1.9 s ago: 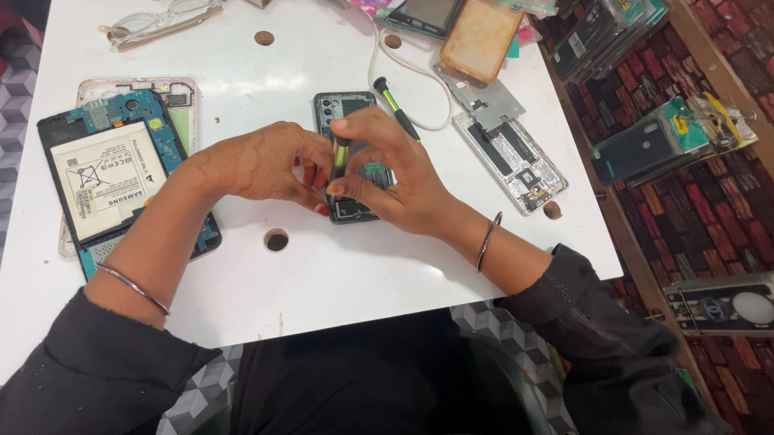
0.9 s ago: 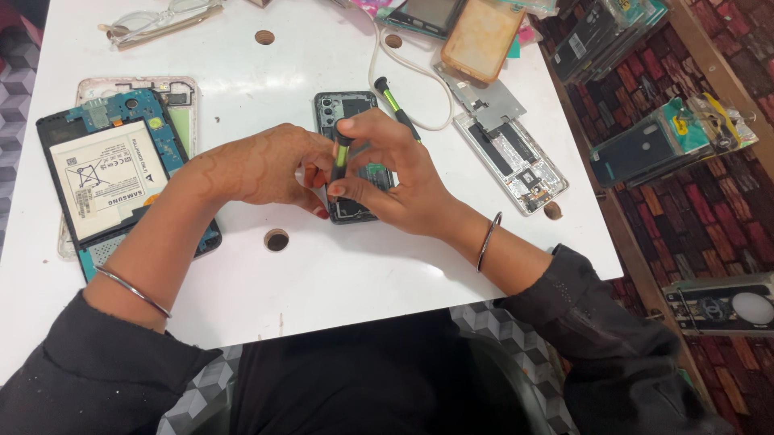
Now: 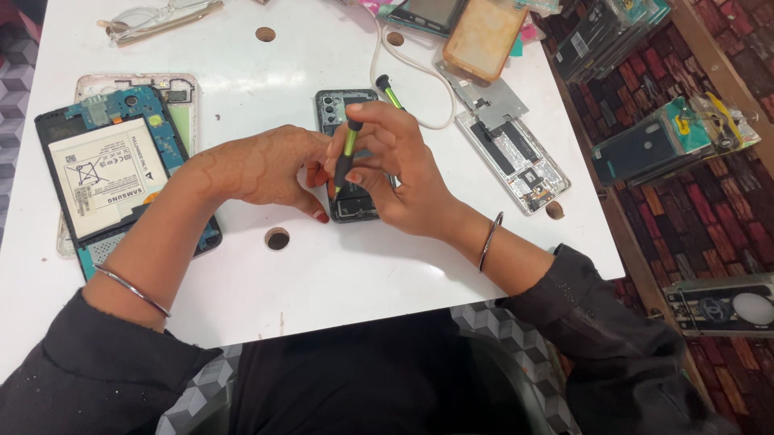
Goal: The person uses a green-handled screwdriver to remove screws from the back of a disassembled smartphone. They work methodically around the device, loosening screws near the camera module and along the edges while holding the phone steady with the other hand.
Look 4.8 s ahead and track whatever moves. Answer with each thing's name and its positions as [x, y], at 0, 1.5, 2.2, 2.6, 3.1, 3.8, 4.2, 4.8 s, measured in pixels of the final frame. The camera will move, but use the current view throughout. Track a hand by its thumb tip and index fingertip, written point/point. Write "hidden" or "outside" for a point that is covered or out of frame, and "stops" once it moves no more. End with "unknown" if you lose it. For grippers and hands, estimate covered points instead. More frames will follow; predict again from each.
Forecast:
right hand: [347, 175]/[357, 118] [348, 185]/[358, 121] [341, 178]/[351, 116] [336, 198]/[343, 125] [341, 195]/[351, 120] [340, 183]/[353, 112] [338, 185]/[347, 117] [340, 188]/[352, 132]

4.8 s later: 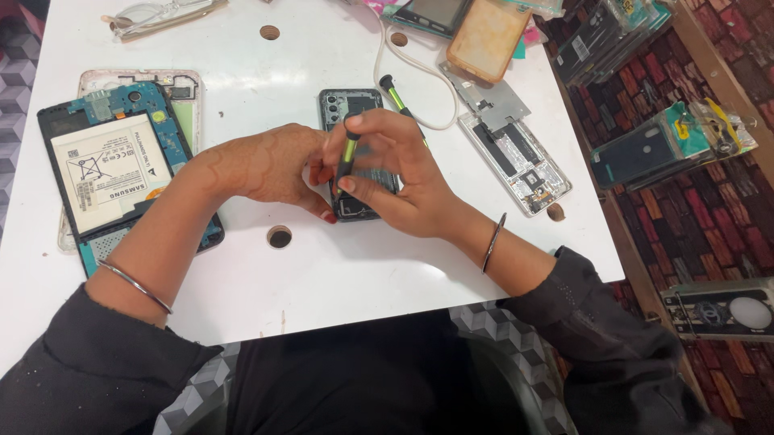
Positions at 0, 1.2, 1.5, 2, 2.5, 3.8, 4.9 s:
green and black precision screwdriver: [346, 161] [346, 152] [348, 148] [356, 150] [354, 157] [359, 156] [374, 144]
left hand: [329, 226]/[325, 185] [314, 168]/[287, 145] [325, 194]/[297, 171] [327, 193]/[304, 170] [326, 191]/[303, 170] [329, 194]/[304, 172] [333, 210]/[337, 193]
right hand: [344, 187]/[357, 132] [339, 184]/[355, 114] [349, 173]/[364, 106] [351, 175]/[368, 105] [357, 175]/[365, 120] [360, 172]/[374, 120] [372, 158]/[401, 106]

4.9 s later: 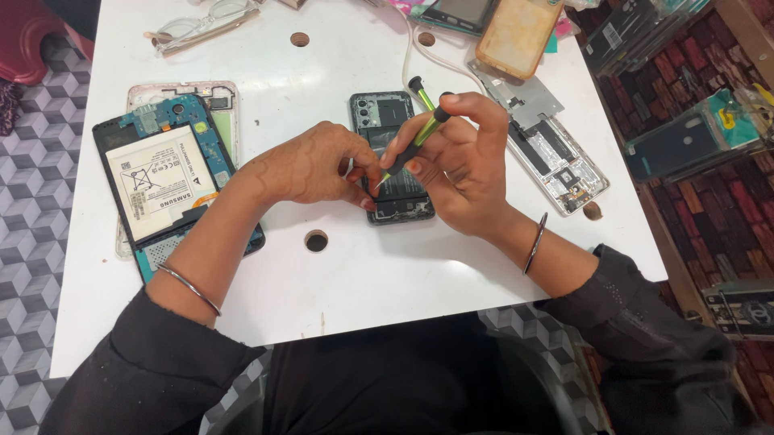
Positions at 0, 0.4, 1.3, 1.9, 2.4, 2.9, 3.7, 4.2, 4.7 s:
green and black precision screwdriver: [414, 146] [416, 145] [413, 148] [412, 149] [410, 150] [408, 154] [392, 166] [393, 165] [393, 159]
left hand: [368, 211]/[372, 195] [369, 213]/[371, 196] [368, 217]/[368, 194] [372, 211]/[371, 193] [370, 213]/[368, 193] [370, 205]/[375, 188] [369, 201]/[357, 185] [367, 199]/[360, 184] [364, 200]/[364, 189]
right hand: [410, 160]/[442, 108] [412, 159]/[448, 103] [410, 162]/[443, 104] [409, 162]/[442, 103] [408, 164]/[439, 105] [403, 169]/[432, 111] [389, 183]/[403, 127] [391, 182]/[405, 125] [393, 172]/[413, 120]

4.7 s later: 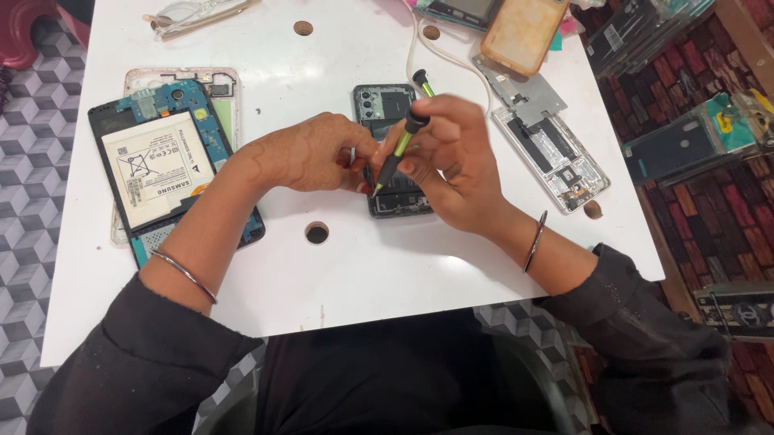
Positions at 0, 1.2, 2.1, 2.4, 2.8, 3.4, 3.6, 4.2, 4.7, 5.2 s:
green and black precision screwdriver: [398, 152] [388, 166] [394, 151] [396, 149] [395, 153] [391, 155] [392, 155] [413, 153] [473, 83] [459, 122]
left hand: [364, 193]/[364, 182] [362, 220]/[367, 195] stops
right hand: [397, 166]/[419, 113] [385, 200]/[405, 148] [394, 169]/[420, 106] [396, 167]/[422, 105] [396, 170]/[424, 111] [394, 172]/[419, 113] [394, 170]/[422, 112] [413, 164]/[440, 107] [484, 83]/[473, 35] [431, 124]/[457, 116]

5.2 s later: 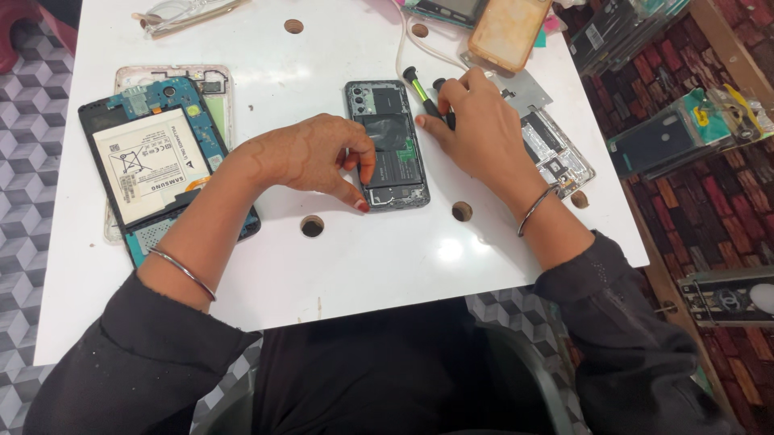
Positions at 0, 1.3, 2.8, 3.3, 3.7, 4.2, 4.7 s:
green and black precision screwdriver: [450, 116] [419, 88] stops
green and black precision screwdriver: [429, 106] [394, 127] [391, 136] [385, 137] [387, 139] [389, 140] [389, 146]
right hand: [422, 122]/[448, 114] [386, 159]/[419, 73] [388, 162]/[413, 95] [388, 160]/[405, 95] [384, 173]/[408, 97] [386, 175]/[409, 103] [384, 180]/[407, 114]

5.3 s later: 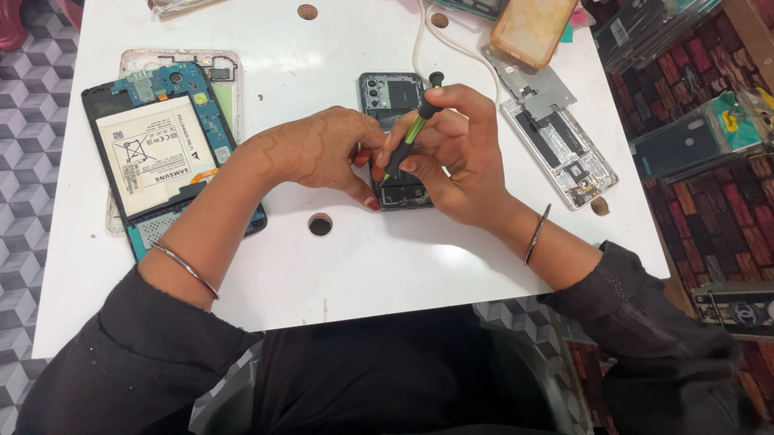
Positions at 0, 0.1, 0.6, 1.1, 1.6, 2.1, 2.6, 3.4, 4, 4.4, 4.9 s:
green and black precision screwdriver: [405, 145] [406, 144] [408, 142] [407, 143] [405, 146] [408, 145] [408, 145] [403, 148] [393, 160] [389, 153] [398, 148]
left hand: [374, 215]/[366, 181] [374, 215]/[367, 182] [371, 213]/[372, 178] [371, 215]/[370, 181] [369, 213]/[368, 183] [369, 214]/[372, 184] [369, 213]/[372, 185] [367, 212]/[374, 185] [364, 207]/[370, 187] [363, 203]/[348, 172] [365, 208]/[356, 180]
right hand: [403, 161]/[429, 96] [402, 160]/[431, 97] [406, 157]/[436, 93] [406, 159]/[434, 94] [392, 173]/[426, 106] [397, 170]/[434, 105] [397, 170]/[436, 108] [391, 171]/[429, 111] [389, 179]/[413, 132] [382, 182]/[405, 114] [387, 179]/[419, 107]

